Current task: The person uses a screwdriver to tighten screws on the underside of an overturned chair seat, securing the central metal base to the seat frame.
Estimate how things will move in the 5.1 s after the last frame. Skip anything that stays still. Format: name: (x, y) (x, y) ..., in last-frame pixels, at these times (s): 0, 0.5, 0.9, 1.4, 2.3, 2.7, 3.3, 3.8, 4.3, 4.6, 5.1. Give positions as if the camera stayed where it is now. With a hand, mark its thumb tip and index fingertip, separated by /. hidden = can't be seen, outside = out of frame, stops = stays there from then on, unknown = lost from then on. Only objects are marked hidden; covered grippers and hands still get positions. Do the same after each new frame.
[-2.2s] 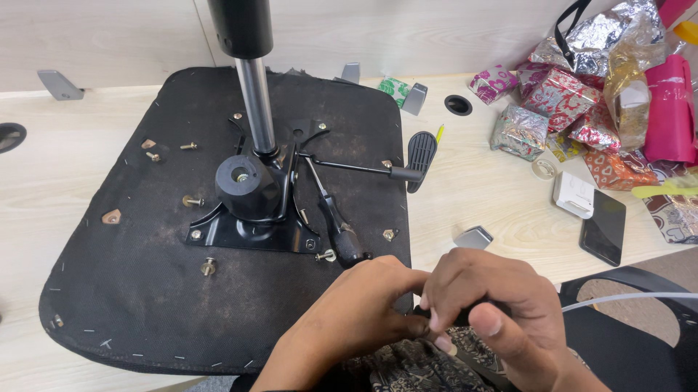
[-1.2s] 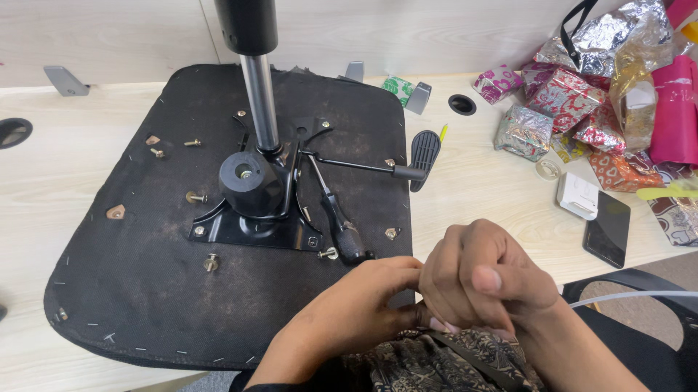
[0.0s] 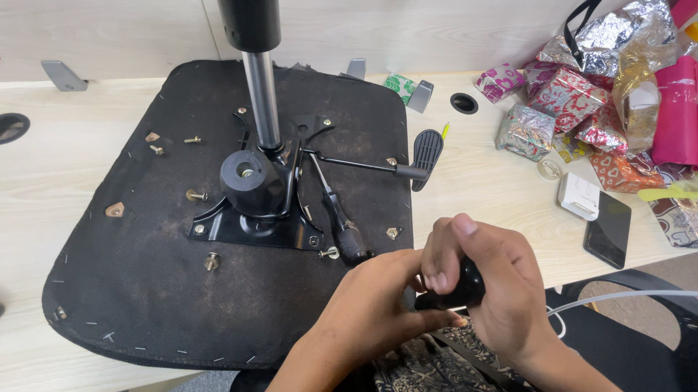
black-handled screwdriver: (456, 289) (481, 299) (447, 280) (453, 283) (463, 289) (459, 285) (453, 278) (446, 276) (439, 273) (463, 293) (477, 311)
left hand: (454, 326)/(436, 280) (431, 330)/(443, 311) (446, 328)/(427, 288) (450, 331)/(440, 290) (457, 323)/(429, 284) (438, 325)/(445, 302) (448, 327)/(427, 283) (434, 337)/(448, 311) (446, 327)/(418, 287) (449, 338)/(433, 296) (431, 333)/(444, 295)
right hand: (471, 221)/(452, 282) (481, 251)/(488, 318) (485, 219)/(443, 274) (470, 226)/(502, 296) (472, 219)/(484, 299) (498, 285)/(533, 320) (476, 211)/(455, 275) (481, 282)/(520, 341) (477, 213)/(434, 266) (466, 231)/(482, 310) (480, 269)/(491, 330)

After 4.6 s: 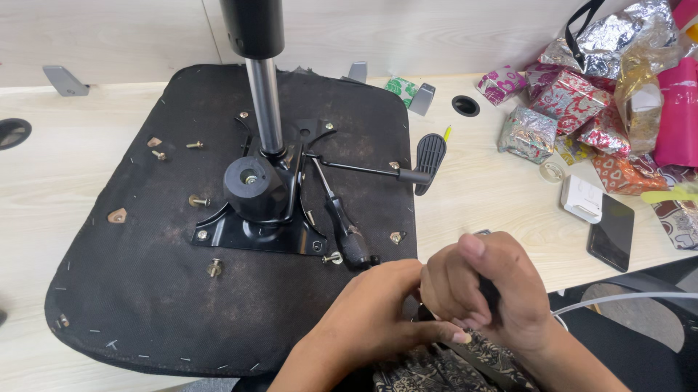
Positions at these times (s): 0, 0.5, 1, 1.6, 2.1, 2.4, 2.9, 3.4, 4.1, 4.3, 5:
black-handled screwdriver: (471, 298) (487, 317) (435, 318) (447, 295) (456, 292) (462, 290) (471, 287) (477, 285) (480, 295) (481, 299) (480, 315)
left hand: (456, 343)/(439, 300) (437, 338)/(450, 299) (456, 345)/(459, 293) (450, 335)/(426, 293) (461, 332)/(454, 296) (453, 325)/(453, 301) (471, 327)/(446, 290) (455, 328)/(449, 288) (449, 333)/(450, 302) (448, 330)/(448, 301) (443, 336)/(452, 307)
right hand: (474, 235)/(490, 315) (490, 275)/(500, 336) (483, 280)/(524, 330) (451, 245)/(450, 299) (472, 242)/(512, 294) (477, 243)/(503, 307) (472, 219)/(475, 279) (473, 222)/(464, 272) (492, 255)/(514, 322) (473, 241)/(476, 311) (480, 255)/(500, 327)

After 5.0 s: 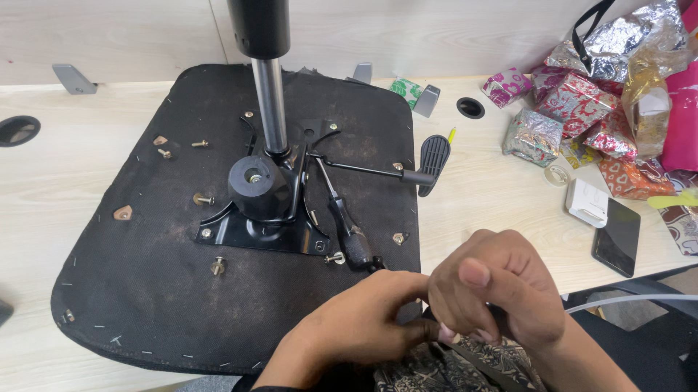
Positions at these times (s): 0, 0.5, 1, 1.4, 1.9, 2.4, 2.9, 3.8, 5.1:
black-handled screwdriver: (480, 316) (451, 283) (480, 304) (479, 305) (481, 309) (438, 309) (474, 285) (459, 273) (472, 252)
left hand: (443, 337)/(452, 308) (462, 324)/(438, 276) (446, 331)/(453, 303) (457, 342)/(452, 294) (439, 330)/(452, 305) (465, 335)/(441, 294) (464, 322)/(456, 290) (460, 335)/(447, 290) (468, 292)/(473, 231)
right hand: (480, 255)/(501, 328) (487, 223)/(470, 286) (508, 231)/(508, 326) (502, 240)/(490, 322) (482, 248)/(500, 323) (481, 230)/(497, 310) (467, 218)/(485, 289) (453, 281)/(452, 274) (467, 271)/(468, 227)

